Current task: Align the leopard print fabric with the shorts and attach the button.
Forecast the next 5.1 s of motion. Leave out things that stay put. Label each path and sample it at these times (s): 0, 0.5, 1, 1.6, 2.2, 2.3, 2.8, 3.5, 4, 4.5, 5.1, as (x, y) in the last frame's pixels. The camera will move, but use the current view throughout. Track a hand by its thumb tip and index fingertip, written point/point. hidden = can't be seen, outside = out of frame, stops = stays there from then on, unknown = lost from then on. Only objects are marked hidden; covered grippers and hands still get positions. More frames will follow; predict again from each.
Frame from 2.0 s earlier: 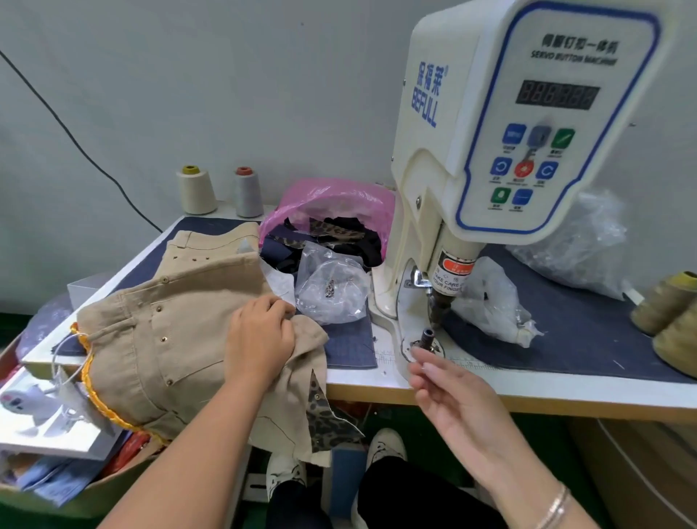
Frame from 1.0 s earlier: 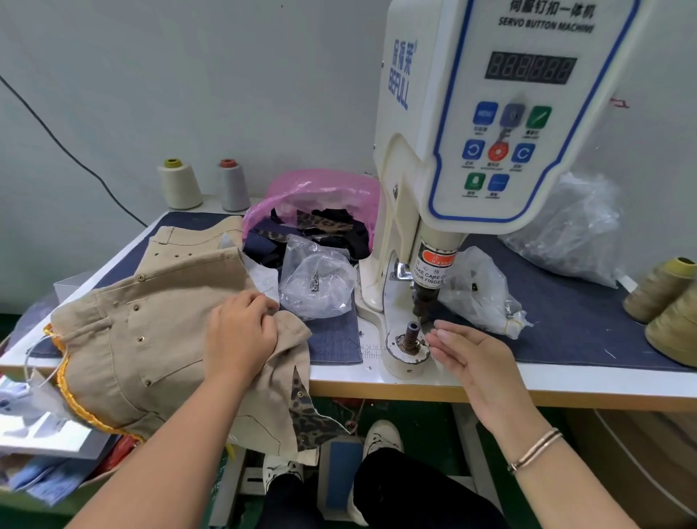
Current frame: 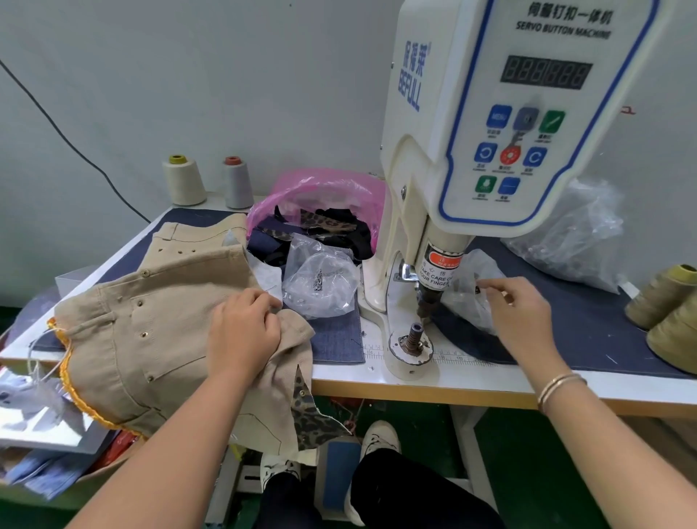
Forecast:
khaki shorts with orange drawstring: (169, 336) (169, 335) (170, 336) (168, 335) (169, 336) (169, 335) (168, 335) (177, 331) (182, 335) (184, 376) (201, 370)
leopard print fabric piece: (329, 222) (329, 222) (329, 222) (329, 222) (329, 222) (329, 222) (329, 222) (304, 213) (306, 201) (228, 315) (258, 319)
left hand: (265, 316)/(273, 313) (266, 317)/(274, 313) (266, 317)/(273, 314) (266, 318)/(274, 314) (267, 318)/(273, 315) (266, 318)/(274, 314) (266, 318)/(273, 314) (268, 322)/(274, 317) (271, 324)/(276, 317) (213, 272)/(224, 284) (245, 282)/(245, 272)
right hand: (490, 286)/(471, 282) (466, 291)/(467, 293) (467, 299)/(470, 295) (479, 291)/(480, 299) (422, 320)/(420, 331) (417, 320)/(414, 329) (434, 314)/(418, 317) (317, 223)/(315, 223) (325, 197)/(323, 190) (244, 351)/(221, 344) (288, 316)/(292, 320)

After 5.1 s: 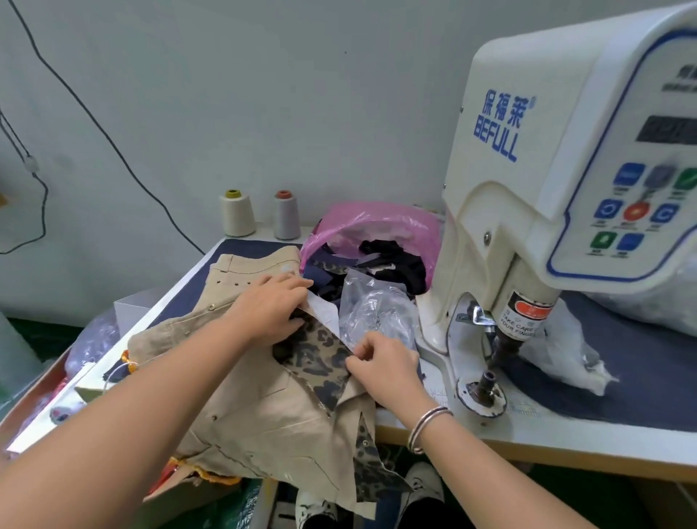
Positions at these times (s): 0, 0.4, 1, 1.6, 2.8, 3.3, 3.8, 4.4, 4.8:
khaki shorts with orange drawstring: (261, 409) (254, 392) (419, 495) (433, 449) (436, 448) (433, 448) (438, 454) (440, 480) (433, 480)
leopard print fabric piece: (318, 358) (315, 346) (443, 408) (444, 372) (433, 369) (434, 367) (441, 372) (454, 401) (456, 403)
left hand: (301, 317)/(302, 307) (288, 300)/(292, 293) (388, 370)/(373, 363) (397, 350)/(391, 354) (385, 352)/(378, 342) (383, 349)/(375, 341) (396, 359)/(385, 343) (402, 370)/(413, 365) (402, 369)/(408, 369)
right hand: (348, 355)/(354, 361) (349, 346)/(354, 356) (491, 408)/(469, 410) (496, 372)/(485, 347) (499, 380)/(515, 371) (503, 378)/(519, 370) (509, 389)/(516, 372) (577, 328)/(559, 330) (541, 342)/(539, 335)

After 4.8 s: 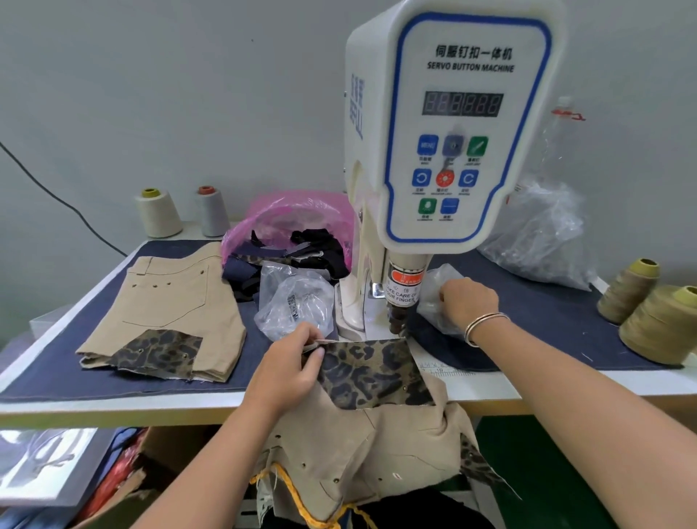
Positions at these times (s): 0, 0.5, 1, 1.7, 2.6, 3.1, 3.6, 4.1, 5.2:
khaki shorts with orange drawstring: (348, 447) (356, 453) (349, 464) (345, 465) (337, 469) (324, 464) (323, 463) (320, 464) (341, 464)
leopard print fabric piece: (370, 374) (374, 384) (376, 403) (377, 401) (360, 405) (344, 408) (345, 410) (343, 409) (377, 402)
small metal button cap: hidden hidden (409, 338) (395, 334) hidden hidden hidden hidden hidden
left hand: (320, 349)/(323, 348) (324, 357)/(326, 357) (334, 368)/(334, 372) (332, 369)/(332, 366) (329, 369)/(332, 371) (328, 371)/(325, 384) (323, 386)/(320, 391) (327, 377)/(318, 392) (335, 364)/(332, 366)
right hand: (450, 309)/(451, 304) (447, 312)/(453, 309) (410, 337)/(406, 347) (394, 336)/(387, 345) (312, 308)/(298, 313) (300, 306)/(296, 301) (308, 306)/(299, 300) (305, 303)/(300, 299) (392, 341)/(390, 346)

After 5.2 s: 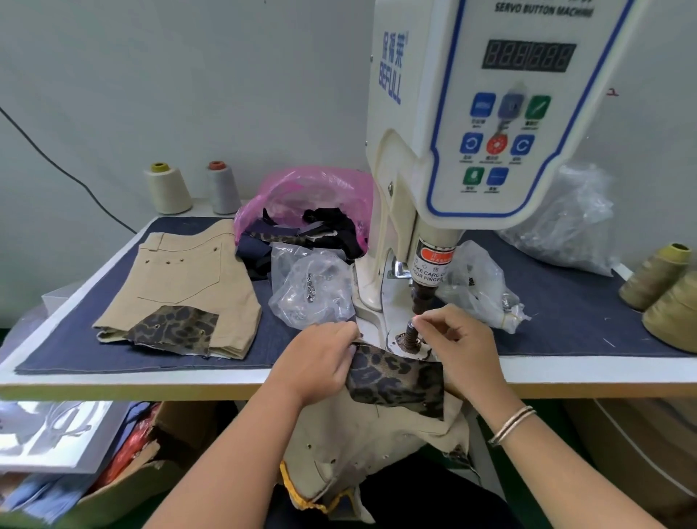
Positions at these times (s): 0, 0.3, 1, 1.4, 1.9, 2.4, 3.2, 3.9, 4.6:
khaki shorts with orange drawstring: (359, 442) (358, 436) (404, 405) (411, 404) (412, 405) (409, 417) (321, 391) (310, 388) (228, 374)
leopard print fabric piece: (396, 382) (393, 379) (433, 335) (441, 331) (441, 332) (440, 358) (370, 236) (382, 255) (357, 460)
left hand: (353, 344)/(350, 345) (349, 340)/(342, 345) (387, 322)/(380, 332) (389, 321)/(381, 324) (386, 322)/(382, 325) (389, 328)/(381, 327) (211, 345)/(207, 461) (208, 332)/(223, 338) (199, 212)/(237, 162)
right hand: (414, 322)/(412, 326) (420, 327)/(416, 317) (449, 306)/(437, 309) (459, 305)/(447, 307) (460, 305)/(449, 308) (468, 340)/(448, 335) (362, 196)/(317, 196) (383, 212)/(345, 200) (213, 223)/(247, 179)

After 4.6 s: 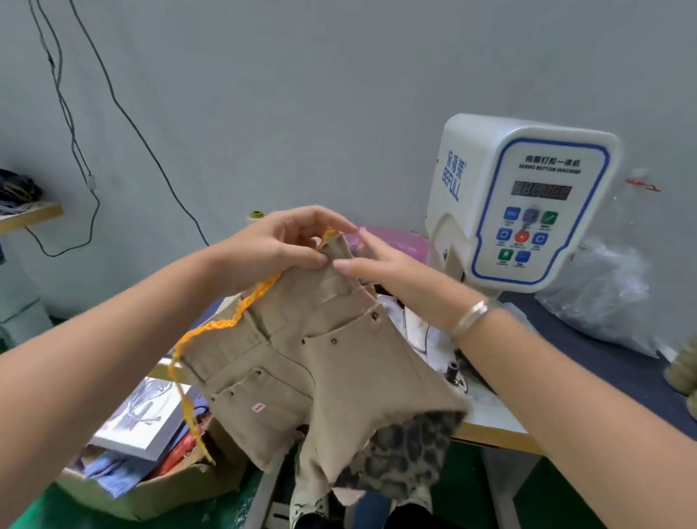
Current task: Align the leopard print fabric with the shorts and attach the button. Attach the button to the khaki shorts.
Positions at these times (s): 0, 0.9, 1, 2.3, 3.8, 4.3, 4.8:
khaki shorts with orange drawstring: (316, 371) (280, 303) (274, 328) (256, 293) (247, 267) stops
leopard print fabric piece: (403, 453) hidden hidden (279, 328) (262, 314) (262, 314) hidden
left hand: (328, 259)/(358, 233) (231, 223)/(233, 240) (262, 204)/(290, 235) (274, 315)/(274, 301) unknown
right hand: (332, 266)/(346, 238) (311, 225)/(281, 206) (249, 244)/(245, 229) (270, 354)/(275, 317) unknown

